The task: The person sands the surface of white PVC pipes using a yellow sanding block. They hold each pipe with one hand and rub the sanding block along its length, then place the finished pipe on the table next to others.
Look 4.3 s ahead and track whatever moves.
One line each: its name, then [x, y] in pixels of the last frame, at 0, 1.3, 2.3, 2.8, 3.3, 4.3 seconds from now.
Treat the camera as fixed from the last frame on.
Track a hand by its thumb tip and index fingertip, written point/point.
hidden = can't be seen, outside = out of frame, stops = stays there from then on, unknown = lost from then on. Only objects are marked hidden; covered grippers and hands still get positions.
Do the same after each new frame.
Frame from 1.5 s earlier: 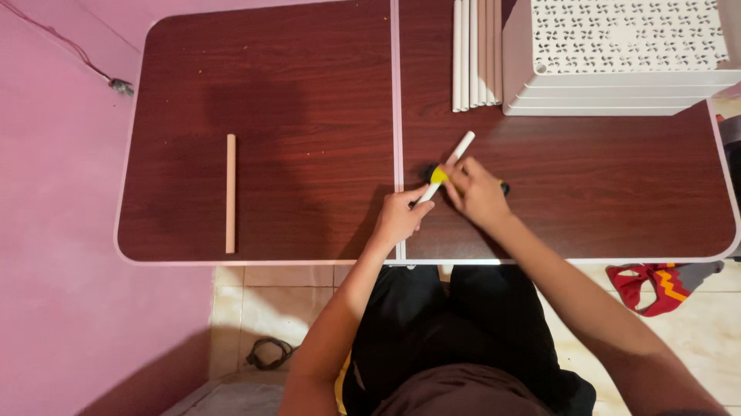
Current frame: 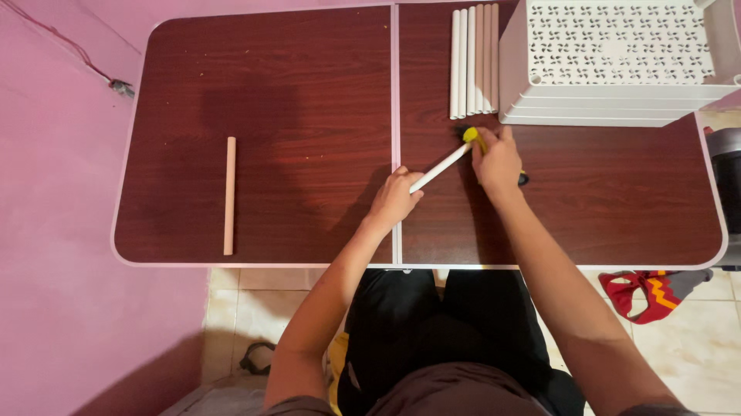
yellow sanding block: [489, 153] [491, 163] [475, 184] [500, 180] stops
white PVC pipe: [445, 165] [452, 168] [455, 173] [453, 185] stops
left hand: [422, 193]/[424, 175] [420, 187]/[425, 181] [428, 198]/[429, 192] [432, 204]/[428, 194] [413, 205]/[417, 193] [419, 201]/[423, 198]
right hand: [475, 141]/[478, 128] [478, 158]/[483, 146] [460, 179]/[462, 160] [485, 175]/[486, 156] stops

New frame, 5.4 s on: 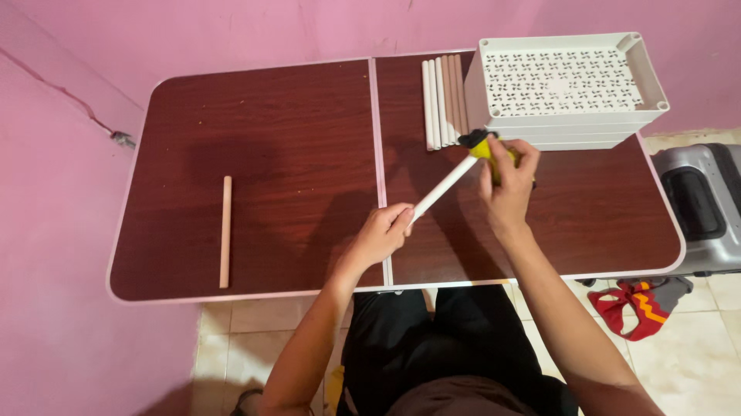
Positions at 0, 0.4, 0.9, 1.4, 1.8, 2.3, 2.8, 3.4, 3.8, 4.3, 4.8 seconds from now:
yellow sanding block: [494, 156] [470, 193] [468, 217] [482, 261] [500, 288] [537, 244] [487, 190] [502, 178] [480, 199] [453, 232] [449, 233]
white PVC pipe: [446, 185] [455, 184] [444, 213] [382, 202] [413, 253] [439, 241] [466, 208] [456, 211] stops
left hand: [414, 209]/[420, 218] [435, 239]/[433, 205] [419, 259]/[416, 229] [413, 239]/[406, 212] [433, 255]/[441, 249] [397, 257]/[405, 245] [437, 255]/[445, 231] [428, 258]/[431, 236] [425, 253]/[428, 229] [434, 249]/[438, 227] [429, 251]/[431, 233]
right hand: [484, 163]/[488, 136] [464, 203]/[463, 179] [454, 225]/[451, 199] [478, 256]/[474, 239] [484, 284]/[472, 268] [521, 239]/[505, 228] [479, 196]/[487, 174] [495, 190]/[501, 167] [476, 213]/[463, 196] [453, 243]/[446, 223] [446, 244]/[441, 221]

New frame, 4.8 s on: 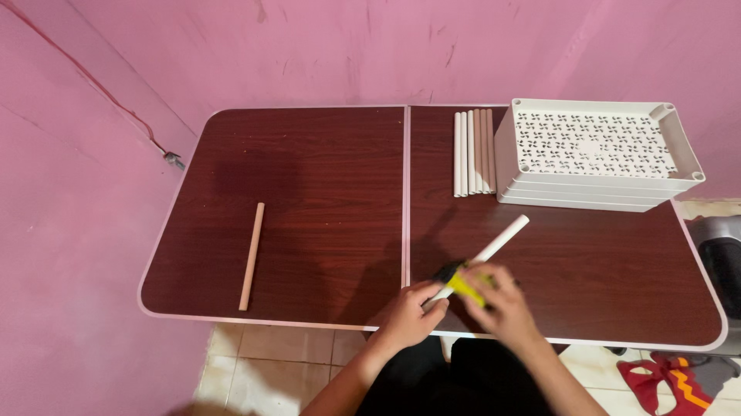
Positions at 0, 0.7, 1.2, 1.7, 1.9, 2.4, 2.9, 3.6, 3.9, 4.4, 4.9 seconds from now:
yellow sanding block: [470, 285] [473, 285] [466, 290] [483, 272] [487, 265] [459, 284] [485, 268] [460, 284] [528, 248] [510, 261] [475, 284]
left hand: [448, 300]/[452, 282] [444, 306]/[448, 282] [451, 302]/[455, 289] [446, 299]/[453, 274] [440, 300]/[446, 274] [444, 297]/[445, 278] [443, 297]/[447, 275] [447, 303]/[448, 278] [450, 320]/[455, 298] [454, 319]/[460, 297] [457, 321]/[461, 287]
right hand: [466, 296]/[463, 272] [466, 294]/[463, 267] [463, 301]/[460, 273] [478, 279]/[481, 255] [480, 275]/[479, 251] [453, 296]/[451, 268] [479, 278]/[484, 252] [458, 295]/[458, 267] [519, 253]/[526, 228] [505, 271]/[508, 247] [472, 293]/[471, 267]

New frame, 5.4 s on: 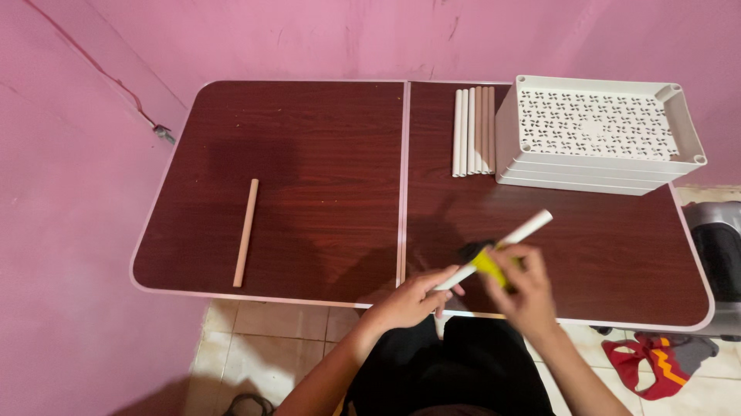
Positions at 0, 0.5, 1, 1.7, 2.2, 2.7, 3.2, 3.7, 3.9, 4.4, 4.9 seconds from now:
yellow sanding block: [492, 266] [522, 243] [533, 237] [514, 240] [528, 223] [514, 221] [500, 236] [478, 261] [525, 227] [511, 233] [487, 257]
white PVC pipe: [487, 254] [481, 254] [482, 252] [483, 252] [477, 261] [472, 247] [477, 253] [478, 249] [481, 264] [474, 253] [478, 253]
left hand: [447, 296]/[460, 264] [450, 293]/[452, 263] [453, 294]/[457, 265] [460, 297]/[462, 270] [460, 310]/[461, 277] [446, 287]/[448, 258] [456, 289]/[456, 262] [456, 294]/[454, 273] [453, 296]/[462, 280] [455, 300]/[453, 272] [452, 290]/[452, 266]
right hand: [488, 278]/[489, 251] [512, 254]/[519, 230] [527, 245]/[533, 223] [507, 252]/[513, 226] [524, 231]/[529, 204] [507, 229]/[511, 205] [493, 242]/[499, 216] [473, 272]/[473, 246] [517, 237]/[524, 211] [505, 243]/[511, 218] [482, 267]/[486, 242]

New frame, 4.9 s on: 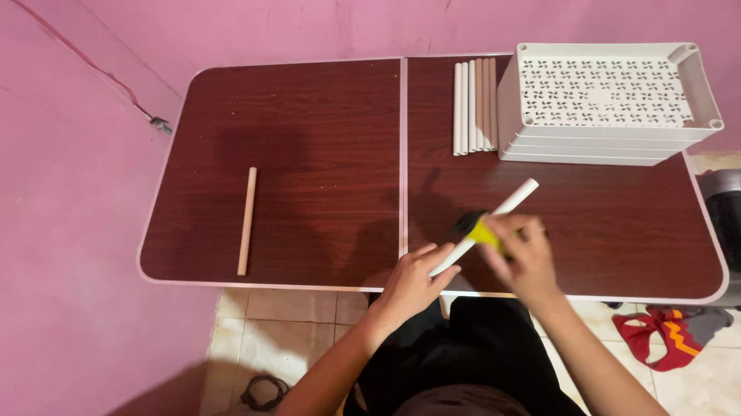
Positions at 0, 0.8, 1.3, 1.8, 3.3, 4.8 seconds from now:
yellow sanding block: [490, 235] [541, 208] [534, 212] [509, 224] [525, 234] [379, 238]
white PVC pipe: [480, 231] [486, 248] [477, 249] [477, 230] [448, 113] [445, 97]
white PVC pipe: [248, 221] [248, 221] [248, 221] [248, 221] [248, 221] [255, 207]
left hand: [456, 270]/[455, 246] [460, 287]/[466, 255] [456, 279]/[471, 261] [450, 267]/[462, 243] [452, 121]/[445, 121] [257, 237]/[251, 231]
right hand: [486, 245]/[488, 220] [536, 217]/[548, 190] [527, 222]/[535, 195] [503, 236]/[505, 210] [524, 227]/[531, 213] [375, 240]/[366, 221]

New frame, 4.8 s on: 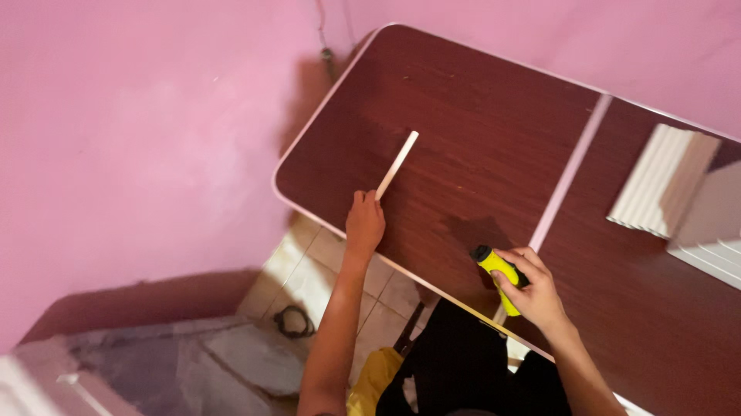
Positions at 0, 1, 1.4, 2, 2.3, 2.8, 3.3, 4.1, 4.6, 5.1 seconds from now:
yellow sanding block: [500, 275] outside [656, 349] [618, 327] [713, 332] [688, 330] [647, 317] [672, 320] [711, 321] [706, 331]
white PVC pipe: [391, 174] [733, 368] [680, 322] [644, 301] [612, 310] [606, 311] [602, 302] [607, 305] [618, 303] [628, 313]
left hand: [378, 202]/[375, 193] [644, 371]/[662, 348] [605, 336]/[619, 314] [583, 319]/[586, 310] [550, 322]/[567, 303] [555, 323]/[564, 302] [553, 324]/[563, 298] [552, 322]/[570, 297] [552, 311]/[575, 292] [575, 335]/[578, 312]
right hand: [494, 274]/[496, 251] outside [632, 347]/[659, 331] [600, 328]/[621, 308] [698, 330]/[733, 314] [669, 327]/[694, 310] [632, 317]/[648, 296] [659, 318]/[688, 301] [697, 321]/[734, 304] [694, 332]/[726, 312]

